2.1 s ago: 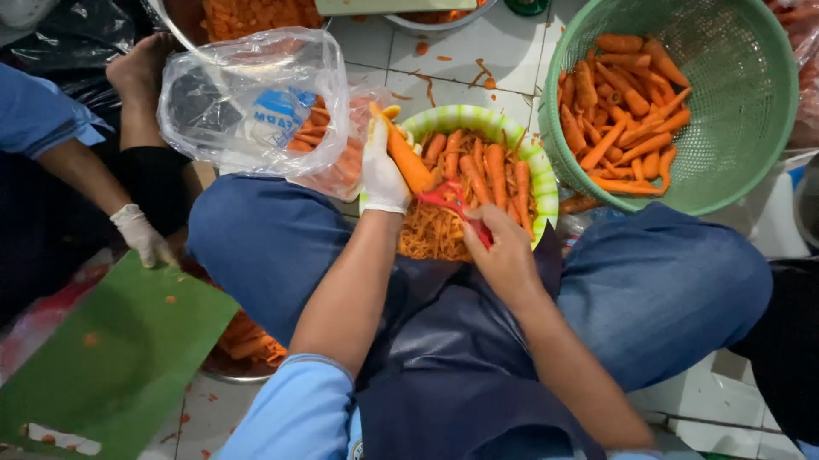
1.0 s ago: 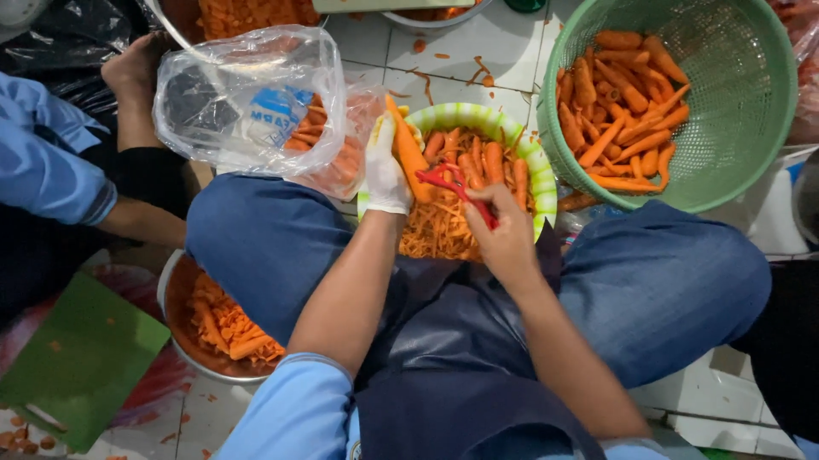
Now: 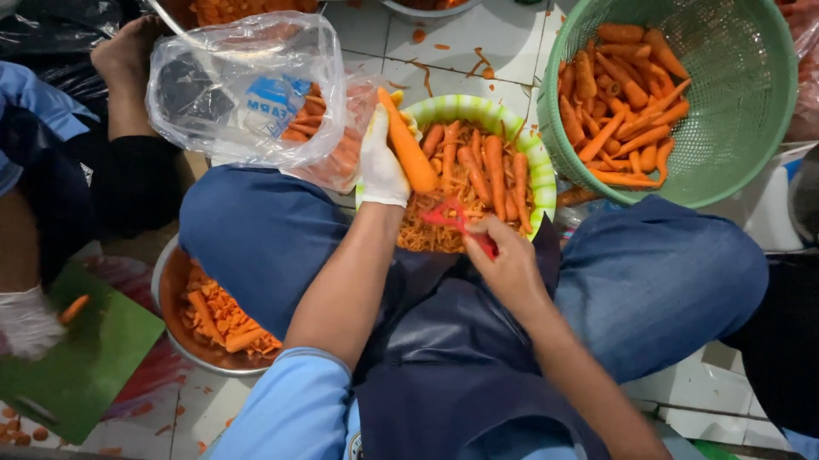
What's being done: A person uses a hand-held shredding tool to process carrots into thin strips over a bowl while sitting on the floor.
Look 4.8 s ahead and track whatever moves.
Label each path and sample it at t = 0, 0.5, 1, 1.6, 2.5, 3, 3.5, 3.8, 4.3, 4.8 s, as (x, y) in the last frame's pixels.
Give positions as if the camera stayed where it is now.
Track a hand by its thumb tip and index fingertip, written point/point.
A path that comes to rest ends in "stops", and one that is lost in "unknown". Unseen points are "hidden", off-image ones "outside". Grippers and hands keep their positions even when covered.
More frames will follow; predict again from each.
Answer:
red hand peeler: (459, 224) (454, 187) (459, 183) (467, 207) (473, 230) (461, 224) (446, 191) (474, 225) (448, 200) (496, 189)
left hand: (374, 108)/(393, 99) (386, 106)/(407, 90) (394, 108)/(418, 92) (356, 104)/(385, 99) (372, 103)/(390, 113) (363, 100)/(385, 108) (369, 106)/(390, 108) (368, 103)/(384, 108) (366, 103)/(389, 106) (380, 108)/(400, 113)
right hand: (465, 243)/(468, 231) (462, 213)/(464, 199) (469, 209)/(471, 195) (476, 228)/(479, 212) (478, 248)/(482, 238) (466, 241)/(469, 233) (454, 212)/(457, 199) (486, 243)/(487, 235) (452, 218)/(454, 207) (498, 207)/(500, 181)

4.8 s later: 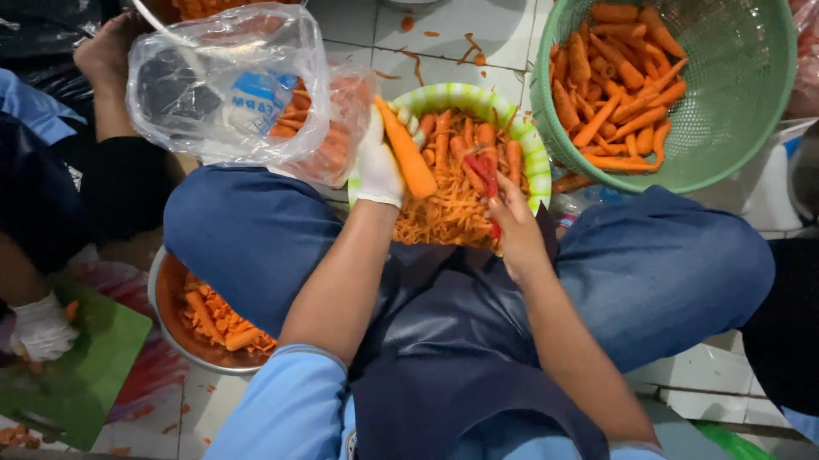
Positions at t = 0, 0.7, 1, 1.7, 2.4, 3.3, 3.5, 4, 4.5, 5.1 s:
red hand peeler: (489, 183) (573, 188) (541, 191) (502, 169) (443, 185) (449, 193) (428, 170) (476, 247) (443, 200) (457, 184)
thick tapered carrot: (407, 151) (571, 136) (647, 74) stops
long thin carrot: hidden hidden hidden (429, 114) (413, 169) (408, 152) (417, 157) (387, 155) (409, 160) (432, 175)
left hand: (369, 105)/(390, 110) (412, 185)/(393, 173) (412, 190)/(389, 162) (426, 117)/(410, 106) (379, 123)/(405, 132) (369, 110)/(401, 114) (378, 115)/(404, 118) (341, 108)/(368, 110) (376, 119)/(396, 122) (402, 124)/(426, 119)
right hand: (492, 201)/(493, 175) (570, 177)/(568, 161) (535, 189)/(534, 172) (505, 187)/(511, 165) (447, 202)/(449, 180) (452, 212)/(460, 186) (431, 189)/(437, 165) (481, 263)/(481, 245) (451, 225)/(456, 203) (460, 203)/(466, 186)

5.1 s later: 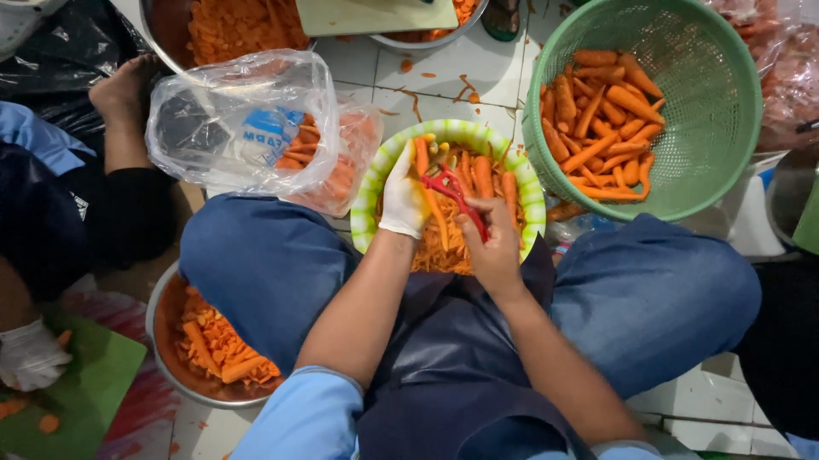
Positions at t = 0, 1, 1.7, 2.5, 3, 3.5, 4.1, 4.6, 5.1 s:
red hand peeler: (457, 198) (430, 190) (463, 223) (474, 242) (446, 238) (447, 222) (436, 180) (471, 267) (432, 187)
long thin carrot: (431, 192) (414, 178) (404, 172) (402, 174) (399, 171) (408, 169) (413, 180) (407, 170) (411, 167)
left hand: (403, 144)/(426, 140) (383, 138)/(401, 128) (362, 128)/(394, 127) (362, 127)/(389, 129) (363, 128)/(385, 128) (367, 129)/(402, 124) (386, 129)/(408, 129) (369, 128)/(390, 124) (381, 130)/(403, 125)
right hand: (460, 216)/(466, 200) (433, 211)/(440, 191) (468, 244)/(472, 225) (483, 259)/(486, 245) (449, 259)/(454, 243) (453, 241)/(460, 224) (443, 201)/(452, 184) (478, 282)/(481, 266) (435, 213)/(441, 196)

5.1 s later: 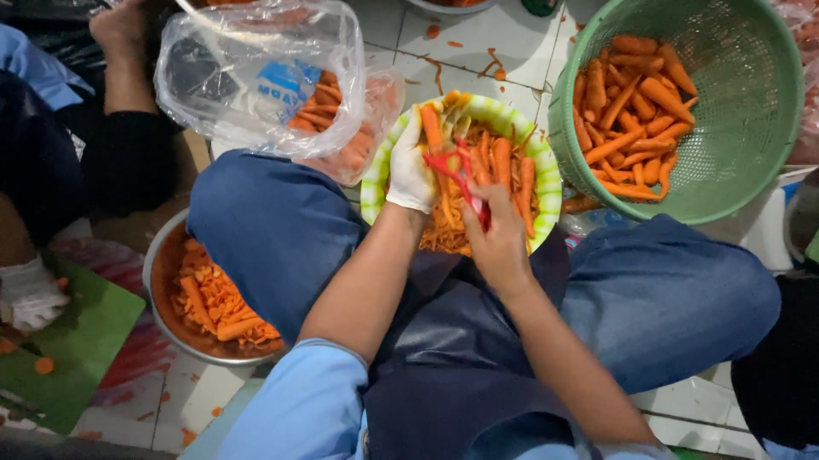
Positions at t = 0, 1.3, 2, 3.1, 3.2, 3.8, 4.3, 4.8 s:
red hand peeler: (459, 179) (581, 171) (491, 195) (468, 204) (478, 230) (471, 206) (470, 178) (502, 234)
long thin carrot: (438, 156) (528, 183) (451, 153) (429, 133) (429, 139) (432, 135) (433, 131) (434, 142)
left hand: (411, 113)/(435, 111) (515, 181)/(529, 171) (439, 128)/(457, 130) (411, 116)/(432, 111) (407, 115)/(429, 108) (419, 117)/(438, 104) (423, 117)/(440, 104) (425, 119)/(441, 102)
right hand: (460, 206)/(468, 189) (561, 187)/(558, 184) (491, 211)/(495, 190) (470, 226)/(475, 213) (479, 249)/(486, 233) (476, 234)/(484, 217) (474, 205)/(482, 187) (507, 257)/(516, 241)

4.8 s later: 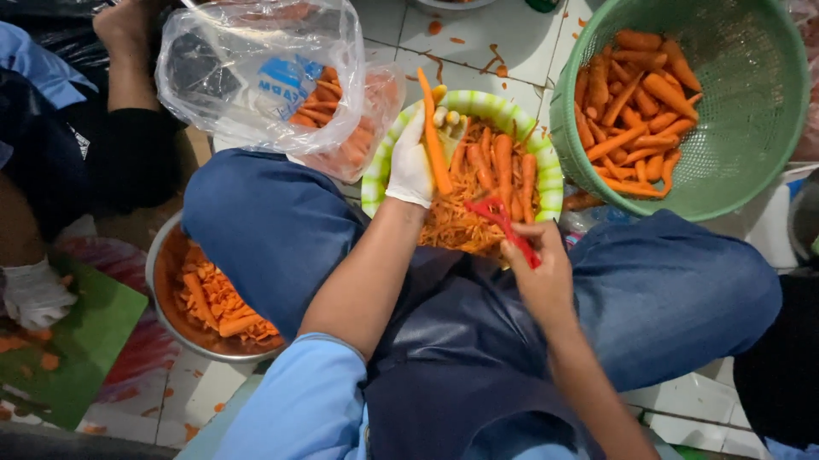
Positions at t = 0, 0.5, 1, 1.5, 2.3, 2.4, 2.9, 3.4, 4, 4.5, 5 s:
red hand peeler: (503, 226) (489, 198) (485, 220) (504, 215) (509, 218) (495, 201) (472, 236) (457, 171) (469, 174) (494, 238) (484, 253)
long thin carrot: (433, 132) (430, 138) (434, 137) (422, 127) (426, 127) (428, 128) (422, 125) (428, 121) (428, 129) (421, 131) (565, 142)
left hand: (423, 108)/(439, 90) (414, 105)/(430, 103) (419, 103)/(431, 103) (404, 93)/(417, 92) (408, 95)/(423, 92) (411, 94)/(428, 94) (400, 93)/(412, 92) (412, 97)/(430, 99) (416, 100)/(432, 100) (411, 98)/(420, 91) (563, 110)/(567, 96)
right hand: (507, 250)/(516, 233) (490, 218)/(498, 202) (488, 239)/(494, 222) (512, 239)/(518, 225) (515, 241)/(520, 225) (504, 225)/(510, 206) (482, 257)/(485, 242) (463, 203)/(470, 183) (477, 204)/(485, 184) (500, 262)/(507, 246) (484, 265)/(489, 252)

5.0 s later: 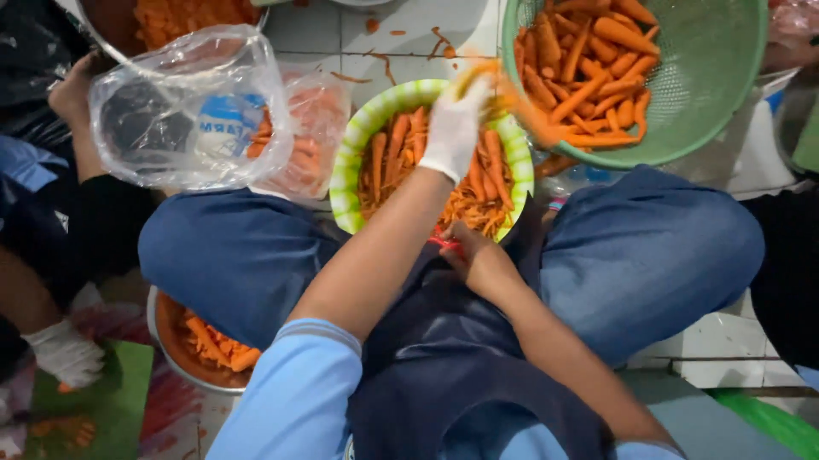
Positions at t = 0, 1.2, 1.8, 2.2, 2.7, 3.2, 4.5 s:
red hand peeler: (445, 243) (447, 229) (398, 181) (424, 239) (399, 204) (419, 204) (422, 230)
long thin carrot: (522, 106) (591, 55) stops
short stubby carrot: (398, 138) (441, 128) (373, 170) (341, 161) (354, 159) (358, 163) (344, 164)
left hand: (486, 81)/(490, 65) (426, 116)/(423, 114) (343, 130)/(367, 137) (298, 117)/(323, 119) (322, 127)/(345, 129) (324, 124)/(347, 124) (314, 112)/(318, 124)
right hand: (447, 255)/(450, 241) (451, 240)/(453, 226) (407, 200)/(411, 182) (429, 253)/(430, 237) (406, 227)/(410, 211) (430, 230)/(433, 212) (426, 245)/(427, 230)

